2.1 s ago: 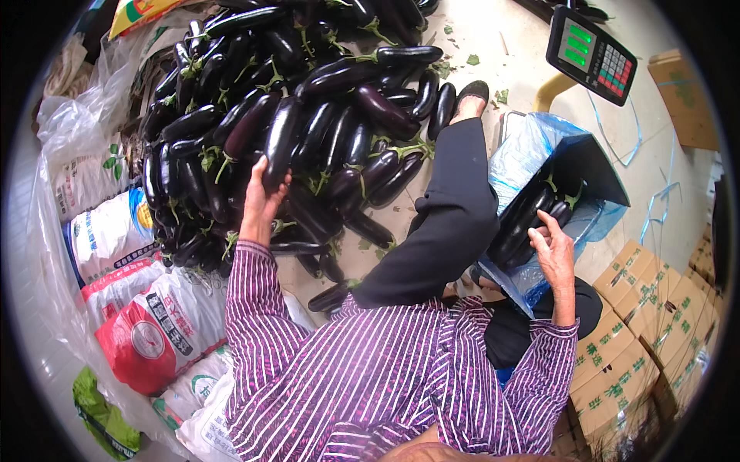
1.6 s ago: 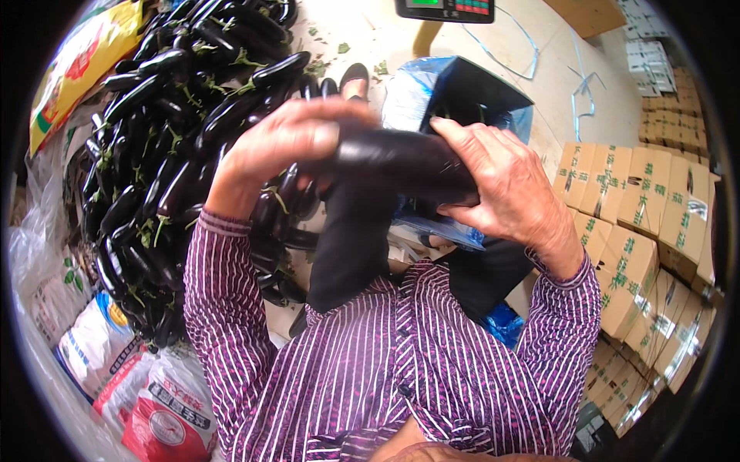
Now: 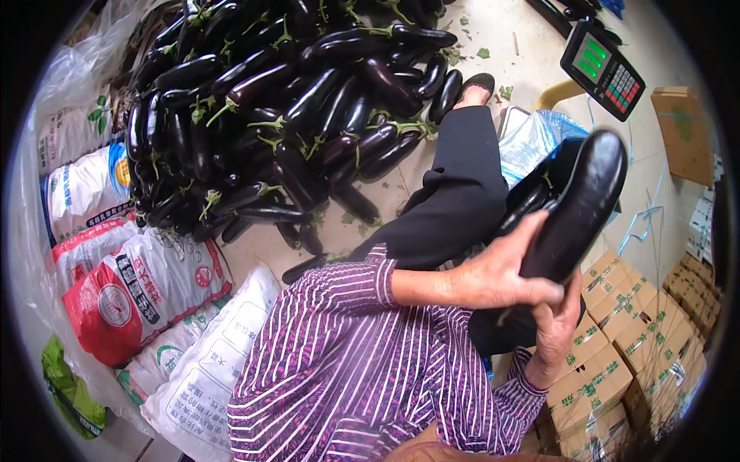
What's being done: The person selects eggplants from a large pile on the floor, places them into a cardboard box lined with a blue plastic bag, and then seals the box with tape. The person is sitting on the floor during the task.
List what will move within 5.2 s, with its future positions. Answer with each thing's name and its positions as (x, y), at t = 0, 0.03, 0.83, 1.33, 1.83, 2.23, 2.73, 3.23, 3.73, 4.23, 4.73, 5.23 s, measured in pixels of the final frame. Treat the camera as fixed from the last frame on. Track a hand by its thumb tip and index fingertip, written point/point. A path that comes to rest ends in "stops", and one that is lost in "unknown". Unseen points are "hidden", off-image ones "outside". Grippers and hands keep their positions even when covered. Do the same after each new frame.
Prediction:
dark purple eggplant: (576, 210) (576, 198) (365, 35) (445, 59) stops
dark purple eggplant: (432, 76) (432, 76) (432, 76) (432, 74) (561, 186) (529, 193) (537, 186) stops
dark purple eggplant: (445, 97) (445, 97) (445, 97) (445, 97) (445, 97) (445, 97) (435, 84) (487, 16) (558, 218) (560, 219) (567, 220) (566, 219)
left hand: (547, 292)/(547, 202) (551, 283)/(549, 197) (360, 62)/(361, 45) (428, 87)/(424, 85) (545, 122)/(541, 124) (435, 105)/(425, 86) (427, 105)/(417, 93) outside/(458, 18) (548, 229)/(555, 185) (547, 229)/(563, 206) (534, 261)/(558, 241) (535, 253)/(561, 237)
right hand: (554, 307)/(567, 251) (544, 300)/(570, 246) (503, 269)/(501, 252) (492, 284)/(499, 254) (545, 229)/(576, 196) (518, 196)/(545, 185) (519, 227)/(543, 205) (549, 244)/(562, 226) (558, 248)/(574, 236) stops

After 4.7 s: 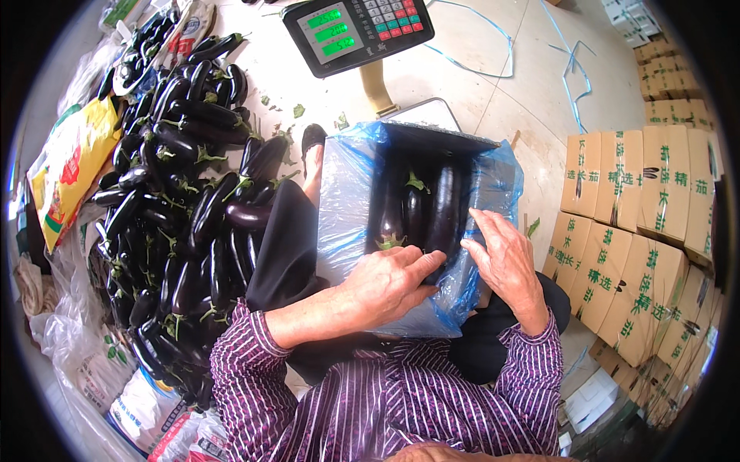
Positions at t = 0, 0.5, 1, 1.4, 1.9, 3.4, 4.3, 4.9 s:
dark purple eggplant: (391, 208) (391, 208) (391, 208) (391, 208) (391, 208) (398, 218) (458, 248) (451, 243)
dark purple eggplant: hidden hidden (251, 332) (251, 332) (244, 335) (244, 319) (379, 240) (392, 218)
left hand: (427, 291)/(440, 251) (415, 290)/(432, 252) (210, 333)/(209, 324) (278, 330)/(271, 331) (241, 334)/(242, 330) (231, 345)/(245, 318) (378, 249)/(366, 227) (428, 247)/(424, 202)
right hand: (470, 242)/(477, 210) (466, 239)/(474, 208) (466, 221)/(462, 200) (450, 243)/(443, 221) (455, 259)/(450, 237) (386, 234)/(416, 207) (487, 298)/(473, 248) (481, 302)/(467, 250)

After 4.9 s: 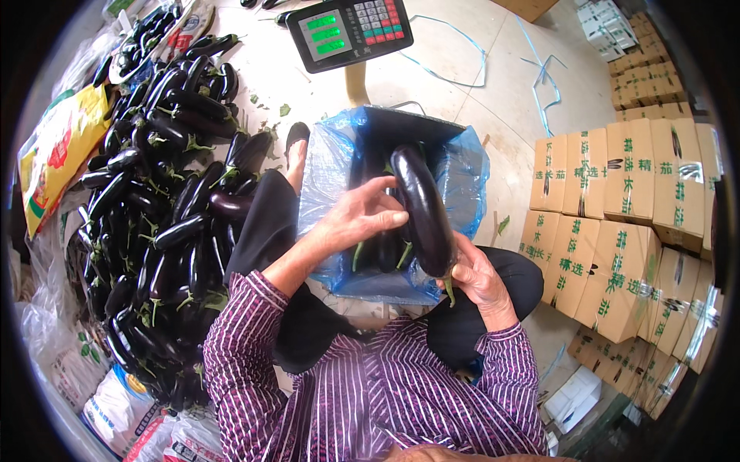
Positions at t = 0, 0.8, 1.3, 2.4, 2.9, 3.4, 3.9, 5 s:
blue plastic liner bag: (393, 208) (393, 208) (393, 208) (393, 208) (389, 210) (392, 207) (386, 210) (364, 261)
dark purple eggplant: (423, 210) (376, 190) (161, 176) hidden hidden hidden hidden hidden
left hand: (403, 218)/(398, 183) (395, 211)/(395, 186) (173, 177)/(160, 168) (257, 192)/(250, 173) (340, 129)/(339, 123) (320, 119)/(325, 117) (307, 133)/(309, 128) (323, 197)/(329, 182)
right hand: (455, 268)/(439, 228) (415, 272)/(408, 215) (426, 229)/(430, 207) (397, 188)/(425, 149) (458, 142)/(466, 132) (459, 169)/(454, 164) (414, 178)/(423, 162) (318, 235)/(318, 244)

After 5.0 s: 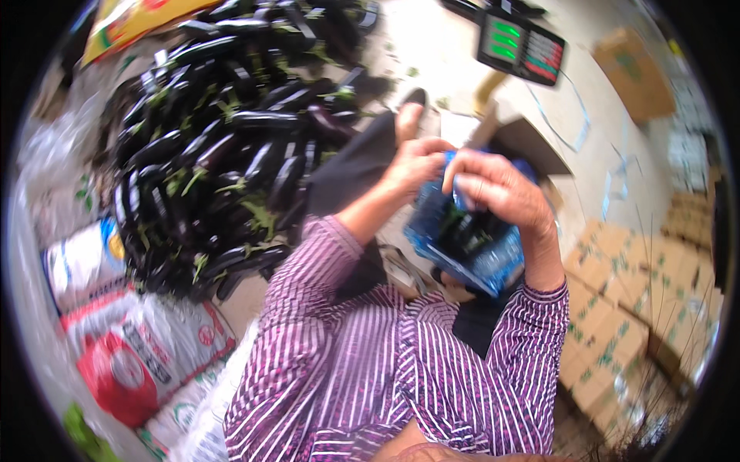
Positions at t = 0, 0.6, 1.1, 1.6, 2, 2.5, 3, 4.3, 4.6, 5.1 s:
cardboard box: (486, 202) (486, 202) (486, 202) (486, 202) (486, 202) (486, 202) (486, 202) (483, 198) (480, 197) (475, 190)
blue plastic liner bag: (468, 225) (481, 216) (476, 216) (490, 220) (485, 205) (470, 200) (472, 194) (484, 199) stops
left hand: (450, 160)/(456, 151) (425, 207)/(417, 202) (413, 262)/(451, 216) (442, 216)/(453, 208) (491, 180)/(501, 161) (456, 181)/(465, 185) (475, 182)/(488, 178) (454, 218)/(488, 167) (451, 214)/(489, 169) (466, 240)/(486, 224)
right hand: (460, 183)/(452, 191) (528, 244)/(547, 232) (477, 290)/(495, 259) (504, 260)/(504, 260) (459, 216)/(451, 199) (494, 215)/(489, 205) (498, 175)/(508, 166) (464, 237)/(491, 214) (499, 240)/(524, 229) (438, 250)/(466, 212)

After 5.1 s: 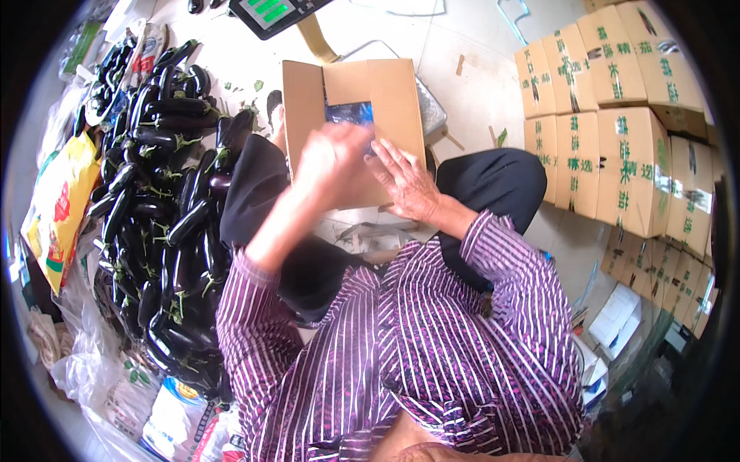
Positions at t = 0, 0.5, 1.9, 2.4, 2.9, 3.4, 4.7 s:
cardboard box: (356, 133) (350, 132) (363, 120) (362, 120) (364, 124) (366, 127) (373, 125)
dark purple eggplant: (188, 223) (188, 223) (188, 223) (188, 223) (188, 223) (188, 223) (249, 204)
left hand: (377, 186)/(383, 155) (494, 364)/(487, 358) (369, 114)/(355, 84) (369, 108)/(355, 80) (357, 88)/(332, 61) (296, 119)/(287, 105) (250, 213)/(229, 206)
right hand: (383, 205)/(368, 157) (377, 207)/(364, 156) (376, 195)/(375, 143) (383, 192)/(385, 136) (374, 146)/(384, 82) (359, 104)/(378, 44) (377, 96)/(387, 41)

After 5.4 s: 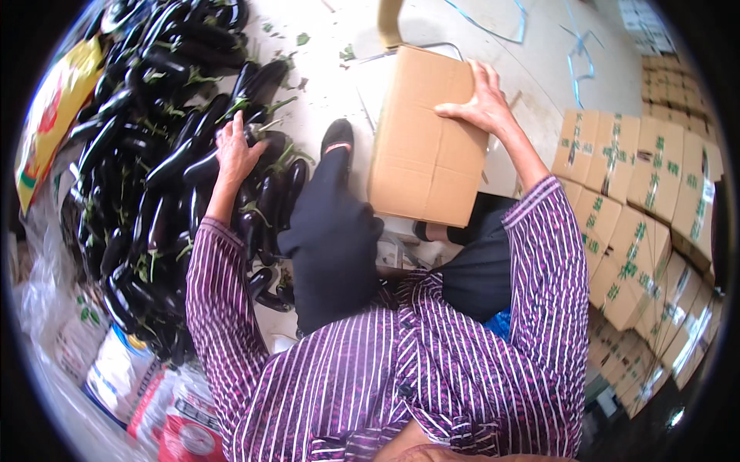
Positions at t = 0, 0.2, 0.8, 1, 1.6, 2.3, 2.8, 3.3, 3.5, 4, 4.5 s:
cardboard box: (428, 136) (434, 140) (460, 139) (457, 140) (451, 140) (457, 141) (450, 141) (453, 134) stops
yellow tape dispenser: hidden hidden hidden hidden hidden (484, 248) (485, 247) (573, 175) (578, 170) (547, 159) (499, 139)
dark purple eggplant: (215, 164) (226, 150) stops
left hand: (272, 141)/(255, 107) (402, 169)/(392, 119) (462, 105)/(458, 51) (483, 103)/(488, 62) (475, 91)/(477, 53) (477, 84)/(475, 69) (472, 86)/(478, 71) (550, 197)/(540, 136) (542, 196)/(543, 135) (543, 120)/(520, 125) (396, 61)/(396, 74)
right hand: (445, 115)/(480, 63) (439, 118)/(473, 61) (469, 100)/(505, 75) (468, 93)/(496, 69) (478, 85)/(491, 63) (495, 251)/(504, 239) (487, 252)/(493, 248) (604, 201)/(573, 164) (574, 197)/(576, 148) (514, 179)/(560, 151) (492, 171)/(525, 133)

